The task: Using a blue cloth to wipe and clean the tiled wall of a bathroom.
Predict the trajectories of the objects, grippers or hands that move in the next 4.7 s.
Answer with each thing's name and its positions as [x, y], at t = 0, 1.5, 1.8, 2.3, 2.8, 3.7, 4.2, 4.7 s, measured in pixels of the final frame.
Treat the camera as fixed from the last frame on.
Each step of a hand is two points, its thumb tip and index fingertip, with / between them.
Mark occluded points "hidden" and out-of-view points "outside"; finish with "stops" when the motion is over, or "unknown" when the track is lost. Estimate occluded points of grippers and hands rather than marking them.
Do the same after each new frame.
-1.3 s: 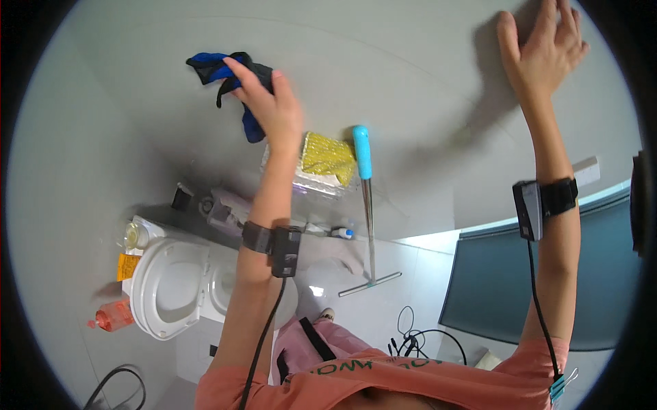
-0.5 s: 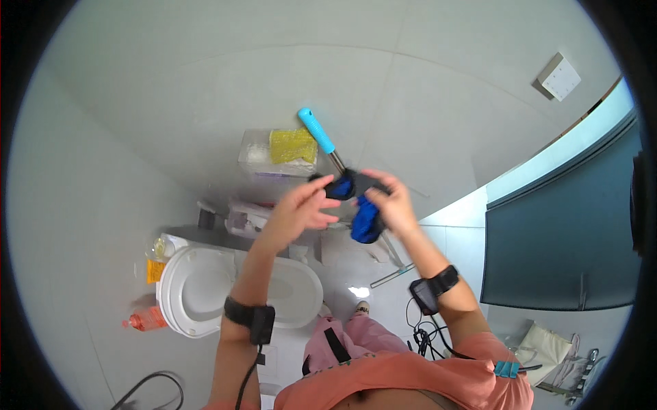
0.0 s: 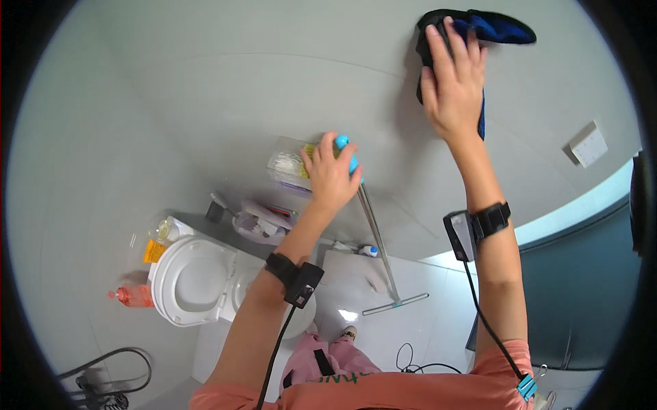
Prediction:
blue and dark grey cloth: [462, 41] [527, 199] [492, 188] [530, 175] [476, 172] [502, 145] [522, 78] [548, 183]
left hand: [356, 168]/[353, 147] [335, 168]/[333, 147] [334, 166]/[336, 136] [322, 81]/[325, 4] [313, 77]/outside [320, 83]/outside [313, 75]/outside [302, 76]/outside
right hand: [430, 67]/[430, 27] [508, 194]/[523, 191] [468, 177]/[492, 176] [512, 166]/[532, 158] [454, 155]/[474, 152] [481, 137]/[501, 124] [484, 79]/[519, 68] [550, 173]/[568, 186]

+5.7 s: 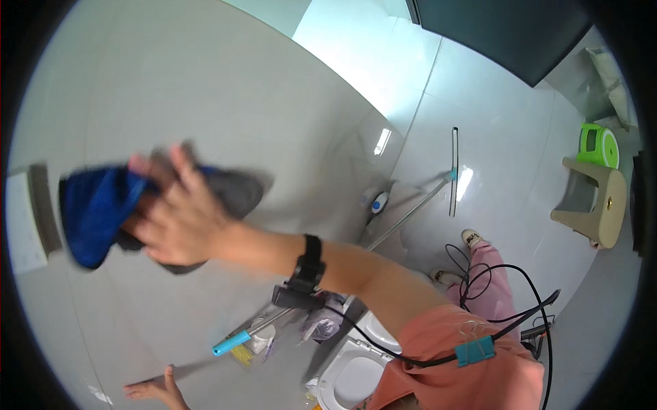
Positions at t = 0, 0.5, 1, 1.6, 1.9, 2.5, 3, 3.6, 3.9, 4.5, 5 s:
blue and dark grey cloth: [149, 210] [350, 127] [160, 253] [321, 169] [303, 166] [305, 161] [307, 158] [354, 124] [306, 163] [377, 102] [359, 193]
right hand: [150, 242]/[124, 209] [344, 114]/[358, 108] [165, 289]/[142, 284] [309, 166]/[330, 153] [277, 171]/[310, 145] [276, 168]/[308, 137] [278, 176]/[305, 142] [335, 126]/[349, 110] [284, 185]/[294, 164] [369, 98]/[376, 90] [362, 180]/[364, 185]

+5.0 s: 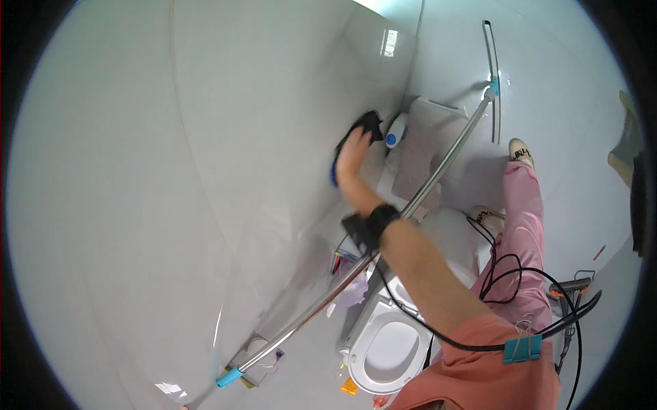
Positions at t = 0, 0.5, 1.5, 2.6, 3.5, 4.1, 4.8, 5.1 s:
blue and dark grey cloth: [357, 141] [276, 177] [145, 318] [278, 268] [310, 264] [309, 282] [303, 263] [318, 282]
left hand: [184, 407]/[172, 402] [188, 389]/[170, 397] [395, 303]/[389, 297] [480, 255]/[475, 249] stops
right hand: [357, 125]/[364, 125] [250, 233]/[245, 194] [159, 309]/[134, 324] [276, 260]/[272, 269] [316, 264]/[312, 269] [303, 304]/[293, 297] [286, 274]/[276, 271] [306, 286]/[303, 294]

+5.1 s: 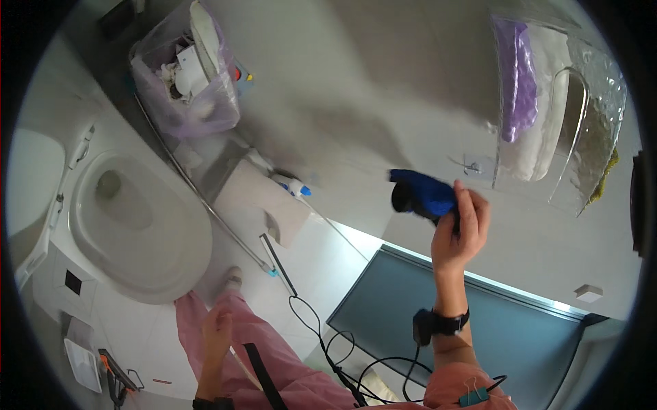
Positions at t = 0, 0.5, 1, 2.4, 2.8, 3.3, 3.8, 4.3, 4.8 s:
blue and dark grey cloth: [424, 196] [367, 27] [399, 173] outside [299, 46] [372, 147] [282, 254] outside outside
left hand: [228, 317]/[227, 306] [219, 318]/[219, 309] [217, 318]/[215, 309] [171, 306]/[168, 297] [163, 325]/[160, 317] [180, 327]/[177, 319] [251, 251]/[250, 201] outside outside
right hand: [451, 206]/[454, 185] [365, 55]/[360, 15] [403, 182]/[393, 165] unknown

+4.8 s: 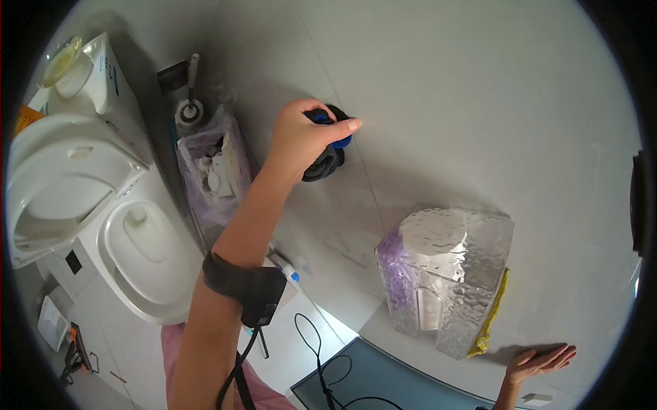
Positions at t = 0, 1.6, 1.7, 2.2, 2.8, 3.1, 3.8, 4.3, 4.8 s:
blue and dark grey cloth: [325, 143] [334, 140] [341, 134] [328, 143] [332, 146] [299, 118] [354, 201] [304, 106] [317, 83]
left hand: [362, 126]/[337, 126] [372, 129]/[345, 122] [376, 129]/[349, 121] [362, 129]/[338, 126] [364, 134]/[339, 128] [282, 96]/[266, 89] [361, 236]/[379, 221] [327, 105]/[301, 70] [357, 115]/[326, 65]

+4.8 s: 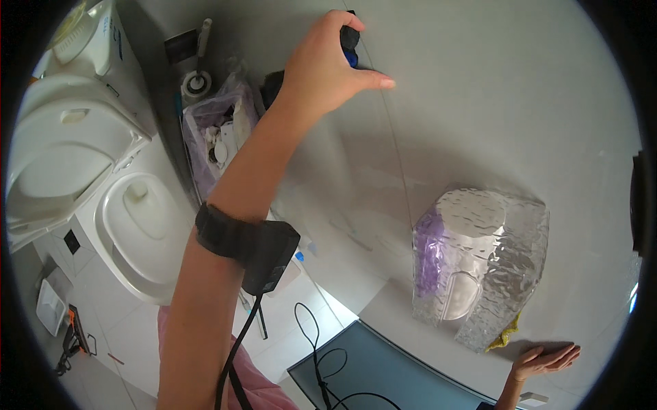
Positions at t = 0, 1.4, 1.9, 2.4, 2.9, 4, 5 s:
blue and dark grey cloth: [344, 49] [352, 51] [354, 47] [371, 129] outside [547, 216] [515, 237]
yellow scouring pad: [505, 333] [505, 333] [505, 333] [505, 333] [505, 333] [516, 324] [464, 377]
left hand: [385, 86]/[354, 31] [380, 83]/[363, 32] [420, 107]/[442, 59] [391, 182]/[424, 158] [519, 54]/outside [544, 234]/[554, 214] [480, 300]/[491, 289]

